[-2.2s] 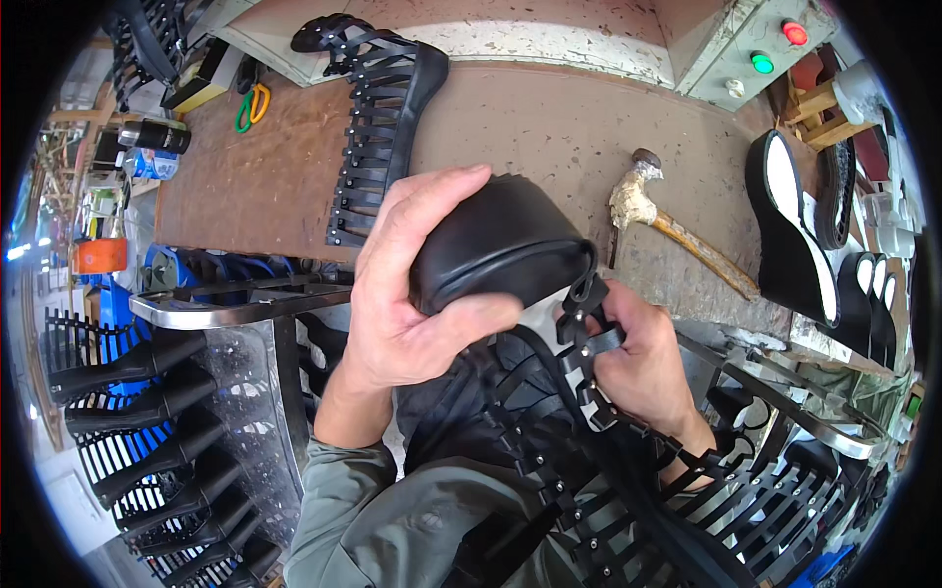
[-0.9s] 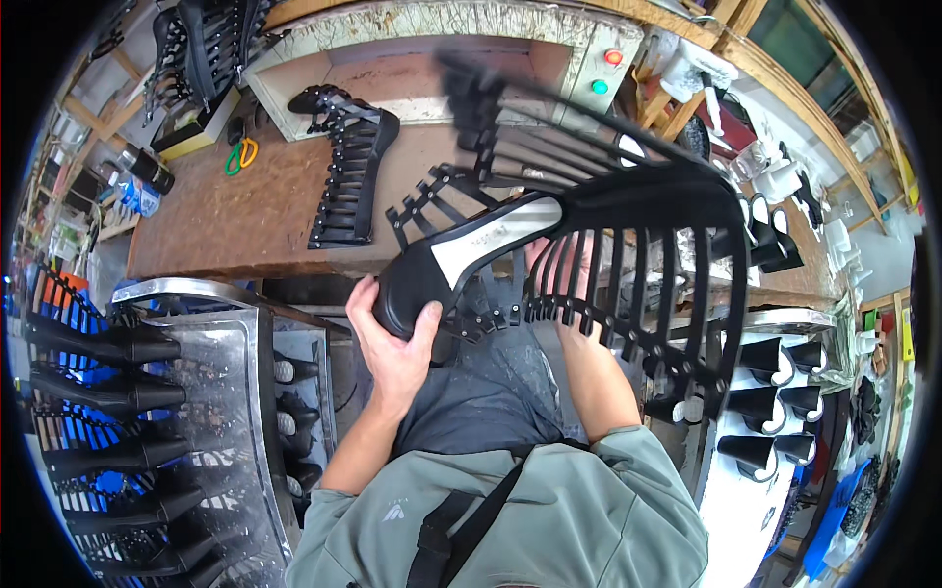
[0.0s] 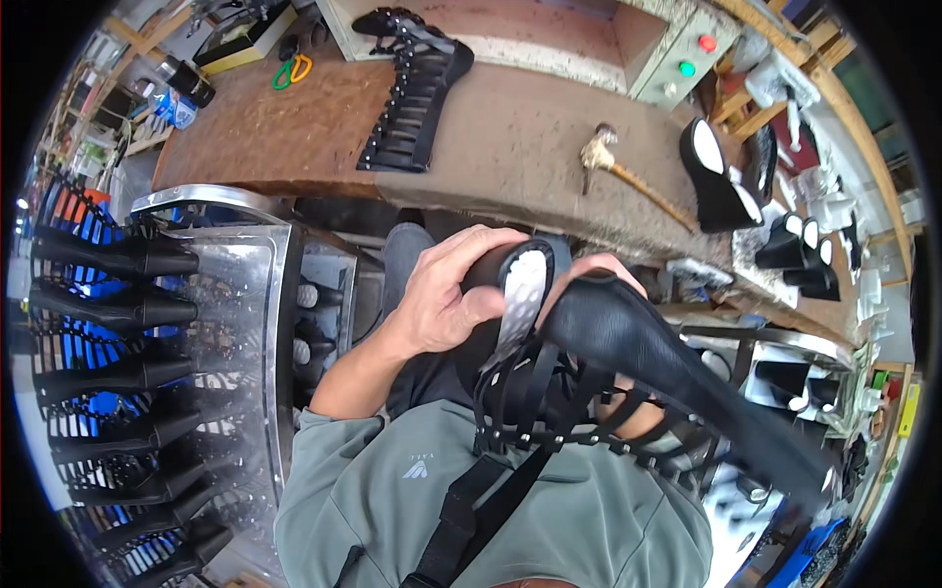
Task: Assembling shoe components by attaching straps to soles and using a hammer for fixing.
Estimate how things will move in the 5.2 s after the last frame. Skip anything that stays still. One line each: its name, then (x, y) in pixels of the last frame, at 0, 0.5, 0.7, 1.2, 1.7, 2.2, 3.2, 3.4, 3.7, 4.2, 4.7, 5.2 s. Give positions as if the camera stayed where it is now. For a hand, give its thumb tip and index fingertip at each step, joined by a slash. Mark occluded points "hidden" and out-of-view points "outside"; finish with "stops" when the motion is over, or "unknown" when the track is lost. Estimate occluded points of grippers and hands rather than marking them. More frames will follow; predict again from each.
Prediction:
black strappy wedge sandal boot: (589, 345) (555, 406) (560, 408) (566, 416) (591, 413) (587, 344) (547, 306) (557, 300) (559, 306) (552, 306) (557, 311) (570, 299)
left hand: (510, 299)/(512, 237) (467, 413)/(491, 290) (479, 431)/(501, 306) (489, 444)/(504, 316) (515, 471)/(518, 319) (536, 348)/(502, 279) (538, 311)/(501, 246) (523, 301)/(489, 245) (514, 286)/(488, 240) (515, 286)/(487, 249) (511, 285)/(489, 252) (520, 268)/(499, 241)
right hand: (589, 290)/(570, 271) (543, 364)/(574, 332) (540, 364)/(552, 335) (541, 379)/(550, 343) (556, 375)/(564, 336) (548, 330)/(552, 294) (541, 299)/(536, 304) (538, 306)/(531, 306) (538, 318)/(537, 322) (527, 331)/(520, 310) (524, 315)/(531, 325) (532, 299)/(526, 309)

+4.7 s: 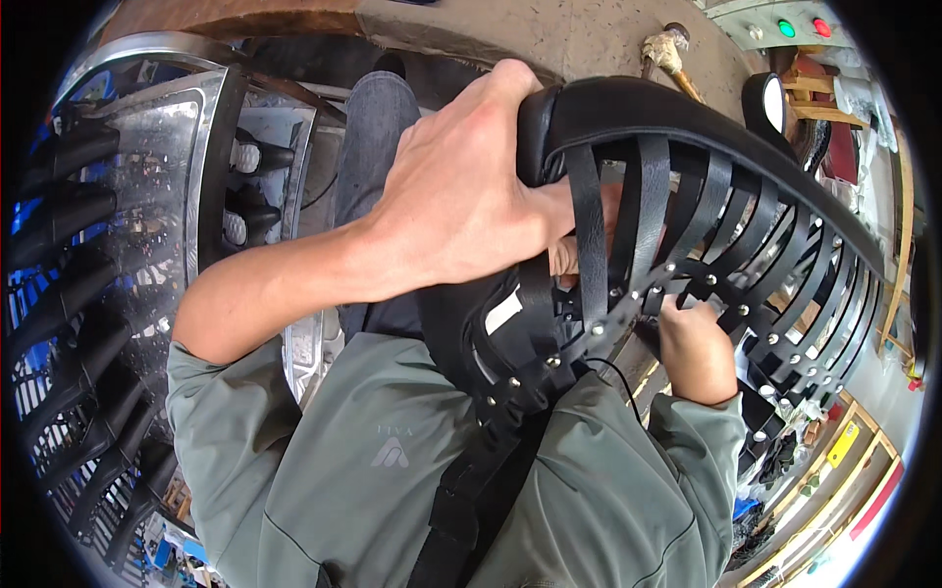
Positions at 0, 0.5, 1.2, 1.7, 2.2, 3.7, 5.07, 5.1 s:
black strappy wedge sandal boot: (611, 235) (637, 227) (363, 267) (349, 332) (445, 347) (378, 191) (537, 366) (538, 367)
left hand: (560, 181)/(534, 122) (587, 163)/(558, 111) (440, 165)/(517, 131) (499, 238)/(539, 100) (468, 154)/(548, 51) (410, 115)/(423, 51) (500, 271)/(525, 119) (502, 267)/(522, 114)
right hand: (558, 225)/(559, 236) (584, 210)/(560, 215) (529, 216)/(536, 158) (538, 342)/(613, 207) (570, 281)/(586, 139) (503, 133)/(460, 134) (534, 239)/(670, 84) (534, 235)/(684, 84)

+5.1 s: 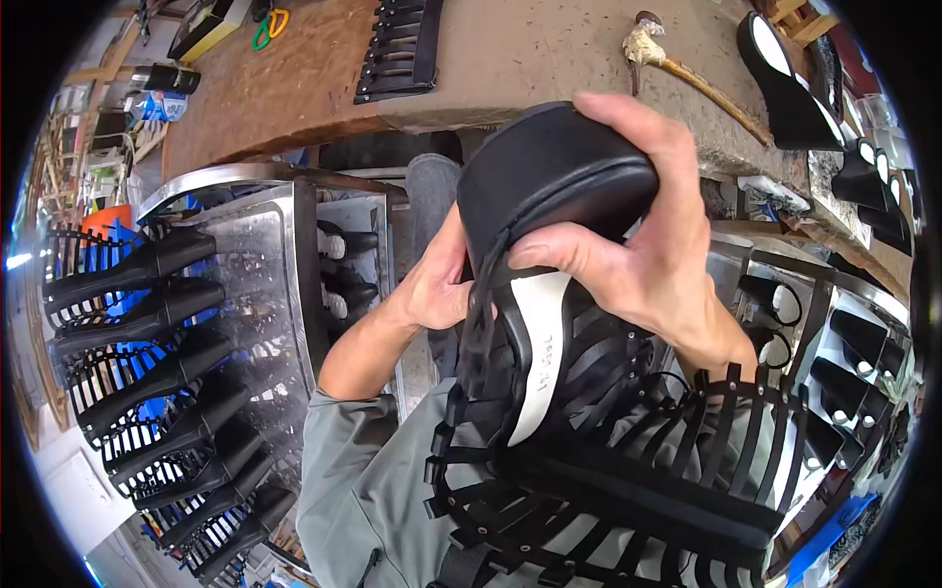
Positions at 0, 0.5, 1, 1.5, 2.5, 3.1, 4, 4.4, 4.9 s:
black strappy wedge sandal boot: (552, 375) (560, 371) (554, 361) (556, 344) (542, 236) (528, 246) (517, 390) (540, 388) (551, 370)
black wedge sole with white top: (786, 88) (786, 88) (786, 88) (786, 88) outside outside outside hidden hidden
hammer with wooden handle: (677, 71) (677, 71) (677, 71) (677, 71) (677, 71) (677, 71) (498, 262) (554, 335) (568, 278)
left hand: (513, 297)/(511, 167) (474, 325)/(491, 171) (487, 291)/(507, 183) (481, 241)/(495, 162) (375, 182)/(408, 157) (369, 215)/(401, 195) (382, 335)/(423, 200) (399, 324)/(453, 224) (450, 319)/(469, 192)
right hand: (520, 266)/(570, 95) (512, 350)/(575, 167) (573, 280)/(592, 105) (523, 232)/(533, 116) outside outside (512, 204)/(466, 171) (544, 377)/(504, 311) (566, 356)/(562, 257)

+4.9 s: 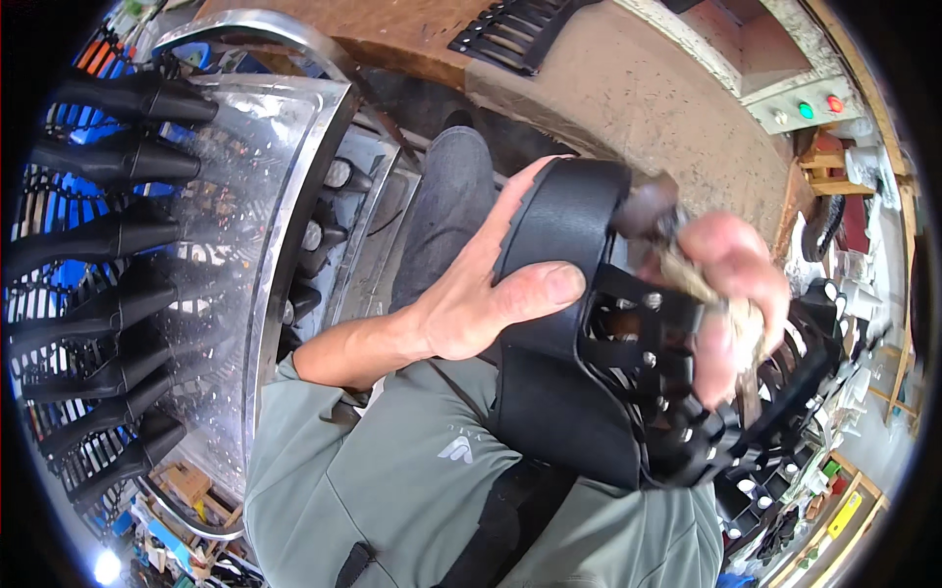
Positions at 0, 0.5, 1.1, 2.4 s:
black strappy wedge sandal boot: (618, 360) (600, 346) (574, 324) (612, 327)
hammer with wooden handle: (699, 287) (699, 312) (689, 342) (680, 360)
left hand: (572, 284)/(573, 184) (595, 168)/(618, 151) (559, 159)/(571, 161) (627, 207)/(615, 130)
right hand: (693, 341)/(713, 271) (721, 323)/(657, 280) (672, 393)/(633, 372) (666, 388)/(665, 336)

